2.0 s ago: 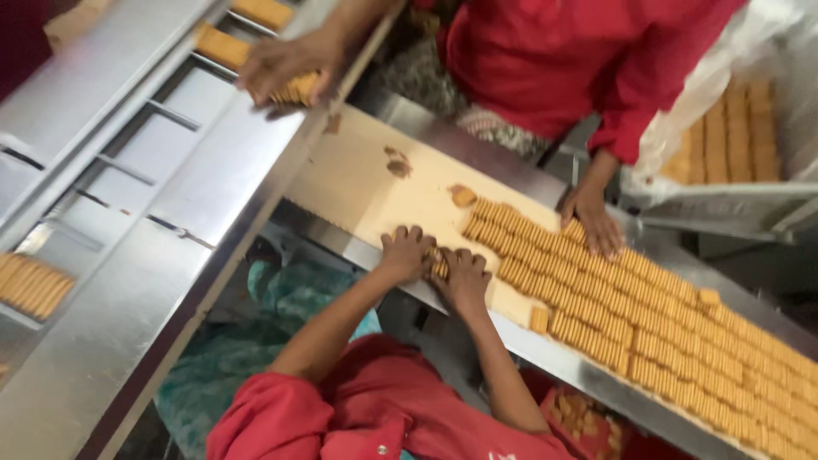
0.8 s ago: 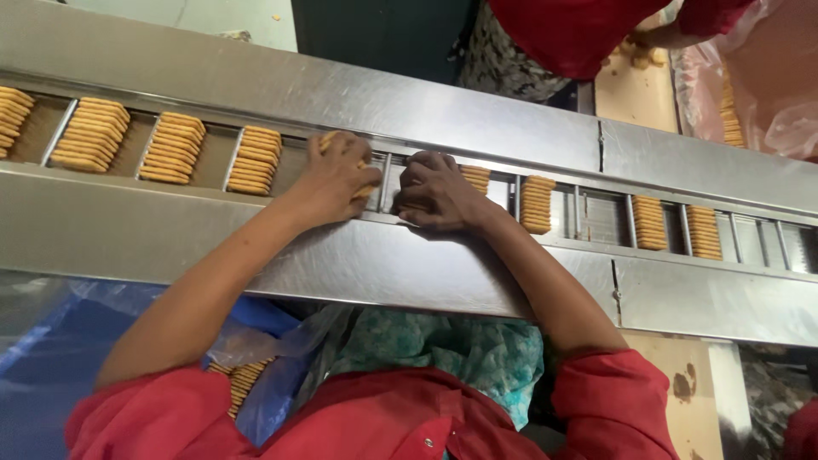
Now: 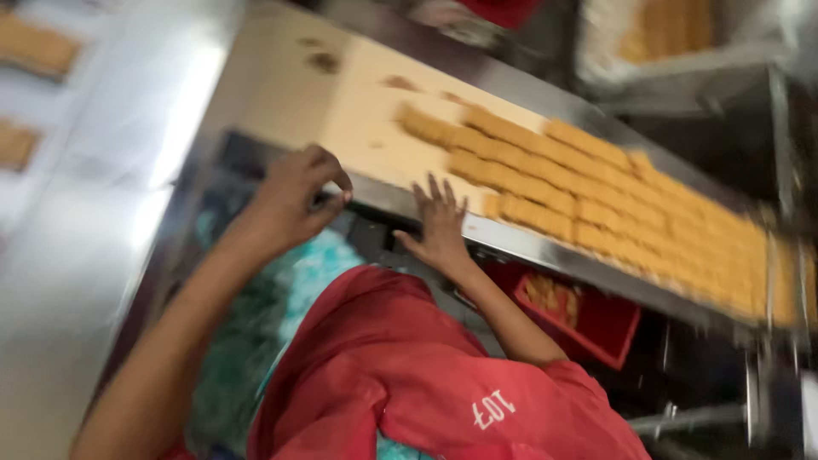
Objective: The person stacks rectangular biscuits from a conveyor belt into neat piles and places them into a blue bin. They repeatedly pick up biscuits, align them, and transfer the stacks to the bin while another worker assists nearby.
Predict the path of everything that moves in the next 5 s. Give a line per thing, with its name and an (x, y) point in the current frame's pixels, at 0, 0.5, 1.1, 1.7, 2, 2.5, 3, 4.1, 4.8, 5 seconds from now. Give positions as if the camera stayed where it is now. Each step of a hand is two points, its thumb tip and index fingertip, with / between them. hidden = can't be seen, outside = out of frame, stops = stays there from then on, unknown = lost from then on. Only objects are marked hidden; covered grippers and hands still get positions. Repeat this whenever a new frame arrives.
stack of biscuits: (530, 216) (530, 216) (524, 215) (480, 220) (453, 220) outside outside hidden hidden hidden
stack of biscuits: hidden hidden hidden hidden hidden hidden hidden (462, 205) (408, 199) (327, 165)
left hand: (339, 203)/(339, 193) (476, 230)/(482, 190) (483, 223)/(496, 193) (464, 233)/(462, 195) (461, 231)/(450, 192) outside outside (418, 218)/(429, 188) (398, 209)/(392, 175) (321, 190)/(317, 147)
right hand: (395, 234)/(417, 185) (532, 240)/(567, 220) (546, 246)/(562, 218) (482, 247)/(498, 208) (445, 230)/(459, 198) outside outside (469, 225)/(487, 197) (413, 202)/(428, 169) (354, 160)/(368, 114)

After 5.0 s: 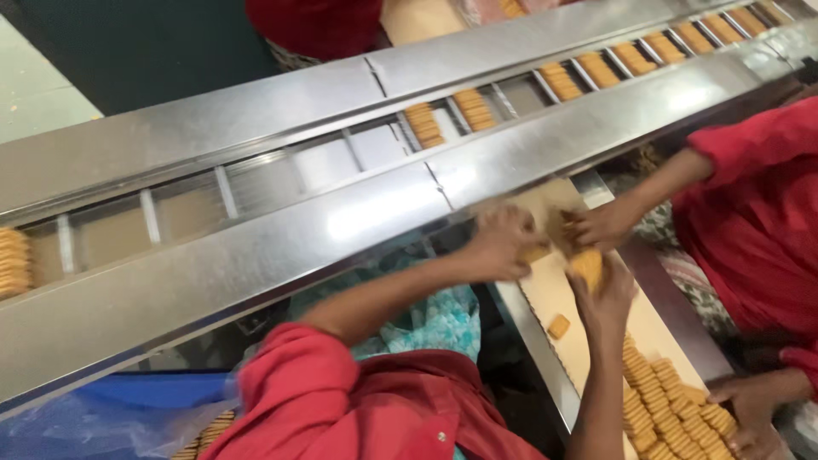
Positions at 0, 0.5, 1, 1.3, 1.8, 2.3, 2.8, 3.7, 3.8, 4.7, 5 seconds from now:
stack of biscuits: (569, 259) (422, 73) (397, 72) hidden hidden hidden hidden hidden hidden hidden hidden
stack of biscuits: hidden hidden hidden (560, 285) (531, 284) (550, 214) (193, 139) hidden hidden hidden hidden
stack of biscuits: hidden hidden hidden hidden hidden hidden hidden (616, 437) (616, 437) (578, 433) (573, 437)
left hand: (522, 274)/(546, 245) (394, 130)/(400, 113) (456, 100)/(459, 81) (546, 268)/(563, 258) (519, 265)/(527, 261) (549, 237)/(551, 198) (236, 165)/(237, 144) (518, 303)/(534, 289) (558, 380)/(579, 364) (540, 434)/(574, 408) (558, 444)/(570, 422)
right hand: (566, 273)/(599, 251) (406, 82)/(436, 72) (473, 124)/(494, 102) (545, 301)/(590, 289) (534, 310)/(561, 284) (536, 238)/(567, 212) (300, 164)/(295, 148) (502, 392)/(529, 372) (553, 441)/(609, 446) (561, 451)/(602, 436) (552, 443)/(586, 428)

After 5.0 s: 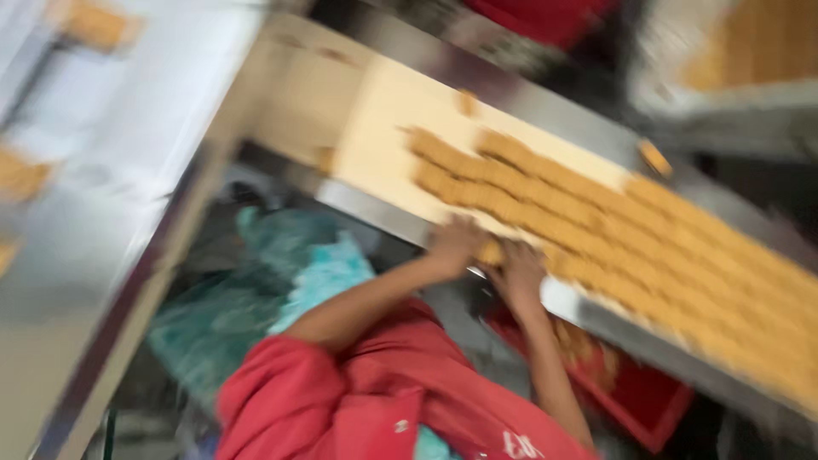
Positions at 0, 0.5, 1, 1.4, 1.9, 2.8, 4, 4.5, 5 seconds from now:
stack of biscuits: (489, 252) (248, 149) (52, 40) (99, 86) hidden hidden hidden hidden hidden
stack of biscuits: hidden hidden hidden hidden (450, 200) (407, 201) (36, 64) (65, 103) hidden
stack of biscuits: hidden hidden hidden hidden hidden hidden hidden (386, 149) (374, 169)
left hand: (486, 264)/(487, 240) (251, 176)/(251, 127) (93, 127)/(89, 104) (253, 86)/(246, 54) (416, 215)/(425, 178) (399, 222)/(402, 189) (79, 157)/(85, 142) (264, 104)/(251, 74) (365, 181)/(358, 152)
right hand: (480, 267)/(499, 237) (291, 165)/(287, 105) (55, 57)/(85, 21) (281, 97)/(289, 62) (443, 242)/(481, 217) (412, 222)/(423, 189) (28, 68)/(68, 26) (384, 214)/(417, 179) (383, 200)/(404, 169)

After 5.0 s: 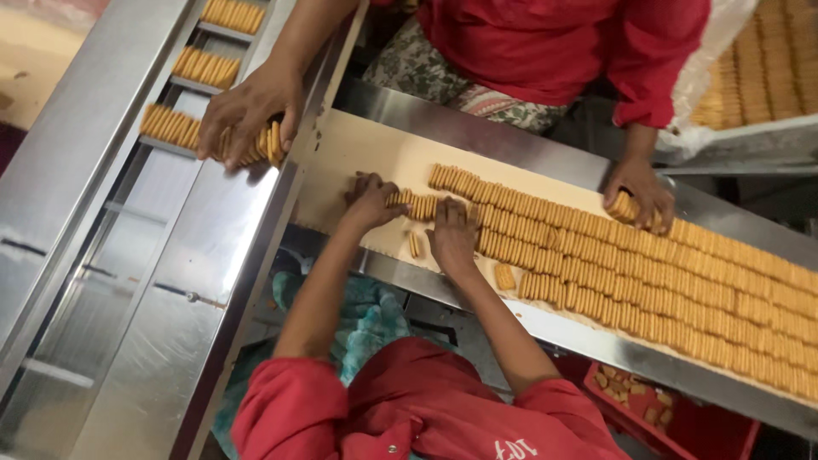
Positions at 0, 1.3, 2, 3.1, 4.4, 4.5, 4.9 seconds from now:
stack of biscuits: (415, 206) outside (72, 317) hidden hidden hidden hidden
stack of biscuits: hidden hidden hidden (512, 263) (102, 311) (73, 335) (91, 338)
left hand: (408, 217)/(398, 192) outside (171, 293)/(161, 275) (459, 245)/(466, 235) (80, 365)/(45, 341) (49, 410)/(12, 390) (137, 372)/(124, 360)
right hand: (427, 233)/(443, 202) (64, 387)/outside (271, 321)/(265, 317) (543, 291)/(565, 265) (127, 328)/(57, 319) (103, 364)/(61, 347) (59, 338)/(69, 331)

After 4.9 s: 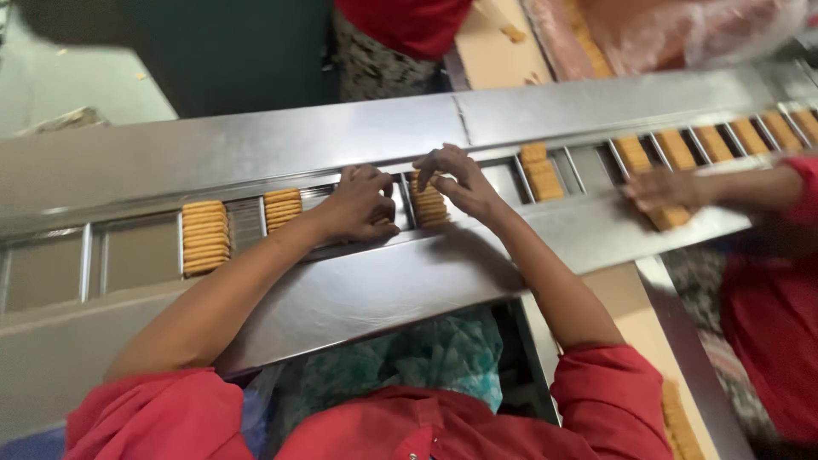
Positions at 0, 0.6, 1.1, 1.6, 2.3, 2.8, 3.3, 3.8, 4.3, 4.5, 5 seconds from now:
stack of biscuits: hidden (631, 369) (619, 380) (595, 365) (517, 219) (394, 208) hidden hidden hidden hidden hidden
stack of biscuits: hidden hidden hidden hidden hidden hidden outside outside outside outside (670, 348)
left hand: (391, 234)/(388, 219) (581, 343)/(624, 335) (573, 362)/(603, 341) (570, 364)/(588, 340) (430, 258)/(452, 224) (354, 246)/(359, 223) (591, 378)/(612, 369) outside outside/(624, 448) outside/(627, 452) (643, 337)/(655, 301)
right hand: (426, 184)/(420, 182) (587, 404)/(638, 401) (606, 422)/(642, 412) (579, 372)/(605, 359) (499, 243)/(503, 216) (383, 184)/(371, 178) (576, 418)/(638, 408) outside outside outside (649, 356)/(689, 340)

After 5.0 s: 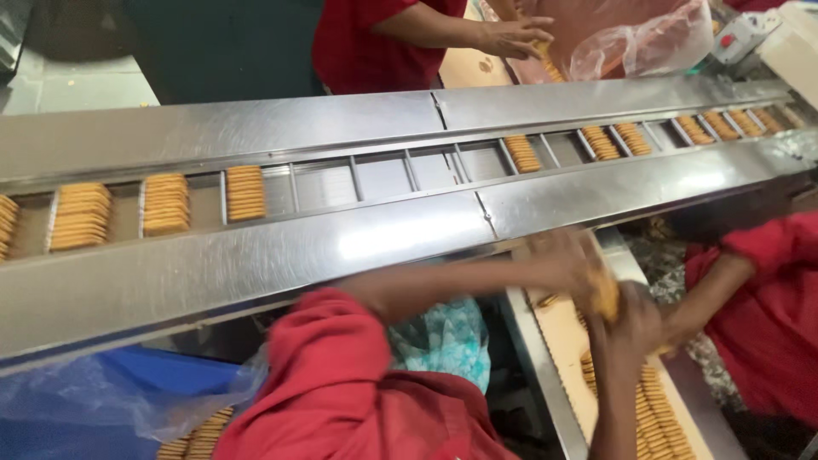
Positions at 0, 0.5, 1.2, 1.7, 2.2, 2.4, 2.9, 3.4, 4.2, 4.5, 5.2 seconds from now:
stack of biscuits: (603, 296) (428, 128) hidden hidden hidden hidden hidden hidden hidden hidden hidden
stack of biscuits: hidden hidden (587, 349) (565, 388) (547, 371) (551, 361) (454, 148) (471, 117) hidden hidden hidden
stack of biscuits: hidden hidden hidden hidden hidden hidden hidden hidden outside (582, 448) (550, 409)
left hand: (586, 297)/(595, 266) (396, 172)/(407, 155) (549, 295)/(576, 279) (526, 372)/(559, 361) (519, 373)/(541, 351) (527, 363)/(547, 339) (389, 172)/(404, 146) (454, 157)/(460, 140) (516, 365)/(527, 361) (539, 387)/(551, 383) (505, 364)/(527, 352)
right hand: (585, 302)/(617, 285) (412, 139)/(440, 121) (519, 339)/(560, 325) (541, 410)/(582, 408) (533, 388)/(559, 371) (547, 375)/(576, 359) (437, 161)/(459, 132) (457, 109)/(486, 112) outside outside (543, 451)/(583, 438)

